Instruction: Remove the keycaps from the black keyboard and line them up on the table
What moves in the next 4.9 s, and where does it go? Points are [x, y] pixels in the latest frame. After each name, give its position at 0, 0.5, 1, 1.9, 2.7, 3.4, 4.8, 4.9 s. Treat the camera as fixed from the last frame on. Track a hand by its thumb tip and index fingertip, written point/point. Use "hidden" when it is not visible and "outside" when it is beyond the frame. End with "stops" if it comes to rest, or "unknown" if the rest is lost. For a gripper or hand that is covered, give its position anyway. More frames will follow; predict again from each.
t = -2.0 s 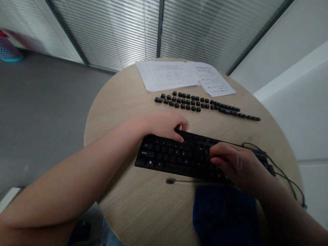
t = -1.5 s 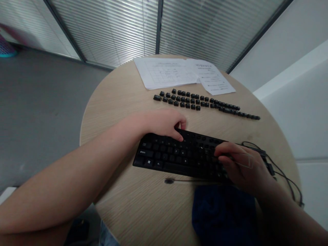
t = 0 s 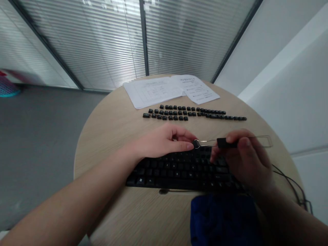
wire keycap puller with black handle: [223, 143] [223, 166] [220, 176] [214, 149] hidden hidden [223, 158] [218, 161]
black keycap: [196, 144] [195, 143] [189, 130] [201, 144] [192, 119] stops
left hand: [193, 147]/[197, 144] [194, 152]/[194, 143] [191, 135]/[189, 130] [203, 149]/[199, 136] [181, 141]/[176, 145] [180, 145]/[177, 148] [173, 146]/[174, 144] [172, 148]/[174, 145]
right hand: [242, 139]/[229, 145] [238, 185]/[221, 179] [231, 194]/[216, 194] [202, 147]/[198, 141] [193, 121]/[190, 120] [191, 120]/[189, 118] [214, 158]/[212, 163] [213, 160]/[208, 162]

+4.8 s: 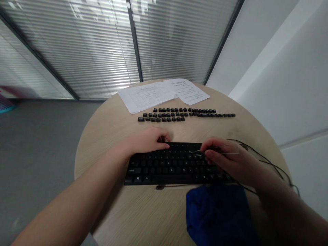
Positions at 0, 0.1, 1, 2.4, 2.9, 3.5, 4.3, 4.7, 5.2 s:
wire keycap puller with black handle: [210, 152] [207, 155] [207, 155] [206, 159] [207, 157] [217, 152] [208, 157] [210, 156] [221, 156]
black keycap: hidden hidden hidden hidden hidden [190, 146] [184, 143] [184, 141] [181, 143]
left hand: [167, 146]/[168, 144] [167, 148]/[168, 146] [168, 148]/[168, 147] [179, 157]/[184, 145] [180, 163]/[184, 153] [186, 154]/[191, 144] [184, 148]/[182, 147] [184, 147]/[182, 146] [181, 149]/[183, 147]
right hand: [202, 152]/[202, 157] [202, 154]/[199, 157] [199, 149]/[199, 159] [195, 161]/[192, 160] [198, 157]/[197, 159] [213, 159]/[206, 157] [217, 170]/[199, 165] [220, 170]/[198, 162] [214, 157]/[203, 156]

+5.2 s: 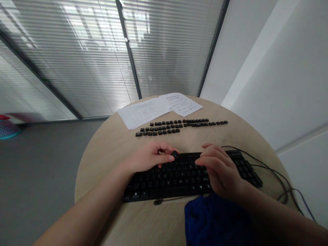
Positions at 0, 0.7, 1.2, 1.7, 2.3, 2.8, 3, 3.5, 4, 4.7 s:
wire keycap puller with black handle: [210, 165] hidden hidden hidden [251, 166] [200, 161] [207, 158] [206, 158] [205, 160] [203, 165]
black keycap: [175, 155] [181, 160] [184, 131] stops
left hand: [175, 161]/[178, 158] [178, 167]/[182, 165] [163, 145]/[161, 151] [163, 148]/[165, 153] [163, 153]/[162, 157] [166, 156]/[161, 158] [166, 157]/[162, 158] stops
right hand: [204, 166]/[194, 167] [185, 157]/[181, 155] [185, 132]/[182, 131] [186, 130]/[183, 128] [265, 147]/[231, 156] [198, 163]/[194, 162] [204, 151]/[199, 157] [202, 159]/[200, 163] [199, 160]/[198, 166] [194, 165]/[197, 171]

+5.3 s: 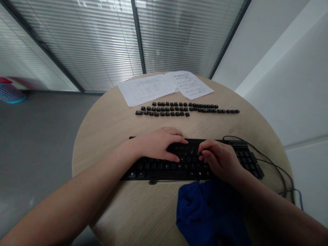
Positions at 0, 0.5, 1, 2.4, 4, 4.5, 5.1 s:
left hand: [179, 162]/[188, 146] [179, 163]/[187, 146] [179, 162]/[187, 146] [180, 162]/[187, 145] [180, 162]/[187, 145] [188, 151]/[191, 149] [186, 145]/[186, 144]
right hand: [201, 150]/[200, 155] [204, 143]/[201, 152] [205, 138]/[201, 148] [201, 147]/[201, 156] unknown

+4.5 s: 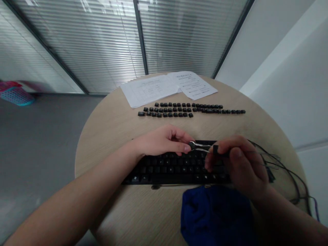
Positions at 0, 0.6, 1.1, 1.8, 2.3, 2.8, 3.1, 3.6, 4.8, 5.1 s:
wire keycap puller with black handle: [219, 150] [218, 157] [231, 160] [209, 148] [223, 141] [237, 134] [246, 130] [224, 150] [217, 152] [215, 152]
black keycap: [192, 146] [190, 144] [184, 136] [186, 149] [197, 112] stops
left hand: [193, 153]/[195, 151] [191, 148]/[190, 145] [187, 140]/[187, 141] [188, 155]/[190, 153] [171, 135]/[171, 138] [172, 131]/[171, 135] [174, 136]/[174, 139] [170, 139]/[171, 141] [176, 145]/[176, 145] [176, 145]/[175, 145]
right hand: [231, 149]/[219, 156] [234, 169]/[214, 164] [238, 168]/[216, 149] [192, 149]/[186, 146] [198, 114]/[197, 113] [200, 112]/[198, 110] [251, 108]/[230, 122] [218, 143]/[221, 155] [214, 148]/[212, 156] [211, 149]/[211, 158]

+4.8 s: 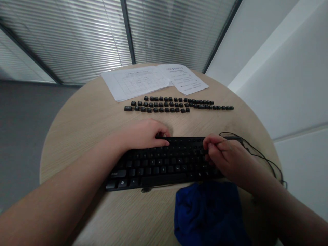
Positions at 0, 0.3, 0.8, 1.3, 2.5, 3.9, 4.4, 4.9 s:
wire keycap puller with black handle: [210, 149] [209, 149] [213, 148] [235, 138] [213, 155] hidden hidden [250, 126]
black keycap: hidden hidden hidden [209, 139] [180, 143] [197, 114] [191, 109] [193, 110]
left hand: [167, 143]/[167, 143] [167, 143]/[167, 143] [178, 173]/[184, 154] [177, 171]/[185, 152] [185, 149]/[178, 145] [165, 133]/[165, 131] [167, 136]/[166, 138] [167, 138]/[165, 139]
right hand: [207, 145]/[205, 153] [205, 147]/[204, 155] [210, 145]/[208, 153] [240, 130]/[235, 136] [228, 162]/[215, 168] [198, 116]/[195, 114] [192, 112]/[189, 109] [265, 103]/[229, 115]

